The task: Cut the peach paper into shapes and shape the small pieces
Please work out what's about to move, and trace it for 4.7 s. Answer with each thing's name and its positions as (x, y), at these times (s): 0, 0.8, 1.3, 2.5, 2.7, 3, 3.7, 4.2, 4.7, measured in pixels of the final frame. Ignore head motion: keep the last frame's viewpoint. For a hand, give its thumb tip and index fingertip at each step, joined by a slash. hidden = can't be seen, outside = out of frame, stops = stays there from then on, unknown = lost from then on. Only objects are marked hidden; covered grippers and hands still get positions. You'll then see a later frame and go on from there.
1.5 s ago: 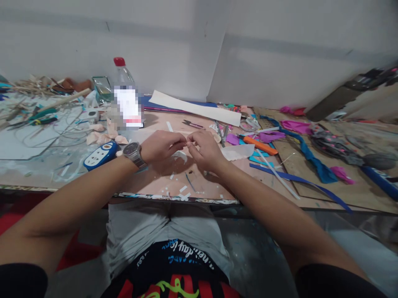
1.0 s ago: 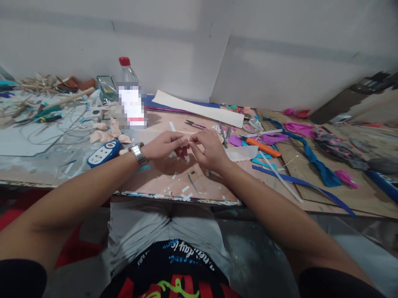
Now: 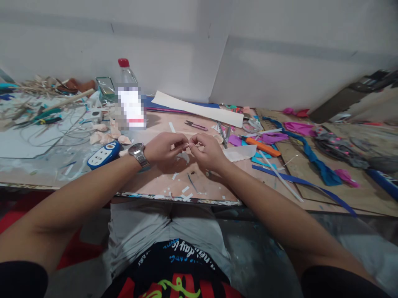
left hand: (188, 147)/(186, 149) (187, 146)/(183, 151) (191, 140)/(185, 152) (185, 142)/(186, 142) (187, 144)/(188, 144) (191, 143)/(188, 144) (192, 139)/(185, 152) (191, 145)/(183, 156) (186, 148)/(182, 152)

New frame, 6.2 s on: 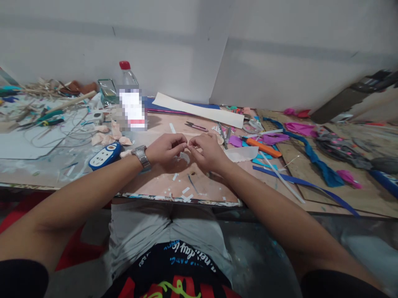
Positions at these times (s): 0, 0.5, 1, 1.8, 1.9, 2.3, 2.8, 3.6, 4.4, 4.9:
left hand: (189, 146)/(185, 150) (188, 146)/(186, 146) (188, 144)/(185, 143) (189, 144)/(185, 144) (189, 144)/(185, 144) (190, 143)/(185, 145) (188, 145)/(185, 145) (190, 142)/(188, 143) (190, 144)/(187, 145) (192, 144)/(191, 143)
right hand: (188, 148)/(189, 149) (186, 147)/(188, 148) (188, 146)/(189, 147) (188, 145)/(190, 146) (188, 145)/(190, 145) (187, 146)/(189, 145) (188, 145)/(191, 145) (187, 143)/(191, 143) (188, 145)/(190, 146) (190, 142)/(194, 141)

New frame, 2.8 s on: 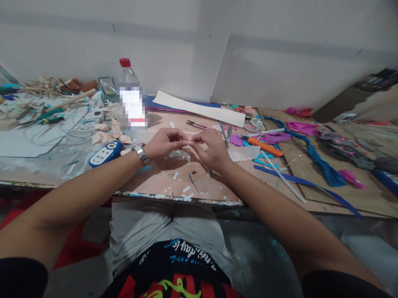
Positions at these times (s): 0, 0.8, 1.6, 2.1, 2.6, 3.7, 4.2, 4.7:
left hand: (189, 144)/(186, 144) (191, 141)/(189, 142) (191, 142)/(188, 144) (192, 143)/(192, 142) stops

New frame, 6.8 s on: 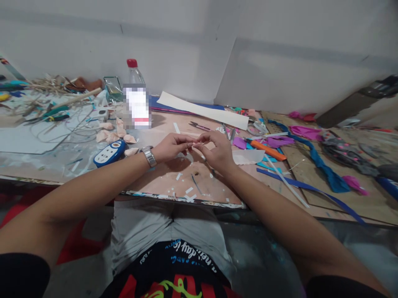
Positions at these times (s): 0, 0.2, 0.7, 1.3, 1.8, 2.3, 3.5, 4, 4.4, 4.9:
left hand: (198, 144)/(200, 145) (199, 145)/(200, 144) (198, 143)/(192, 141) (197, 145)/(196, 144) (197, 143)/(194, 145) (197, 142)/(194, 144) (196, 142)/(198, 141) (197, 144)/(201, 141) (197, 143)/(200, 138) (197, 144)/(198, 143)

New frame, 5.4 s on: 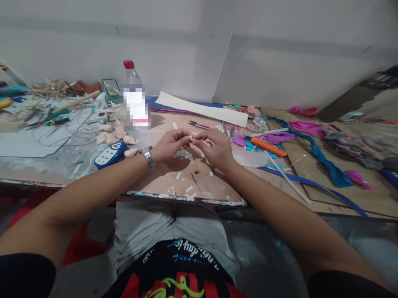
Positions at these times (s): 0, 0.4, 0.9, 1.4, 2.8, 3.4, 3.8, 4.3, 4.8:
left hand: (195, 138)/(193, 140) (197, 141)/(197, 140) (195, 140)/(197, 139) (195, 141)/(197, 142) (194, 140)/(194, 141) (193, 141)/(192, 141) (194, 143)/(197, 140) (194, 142)/(201, 137) (196, 142)/(202, 142)

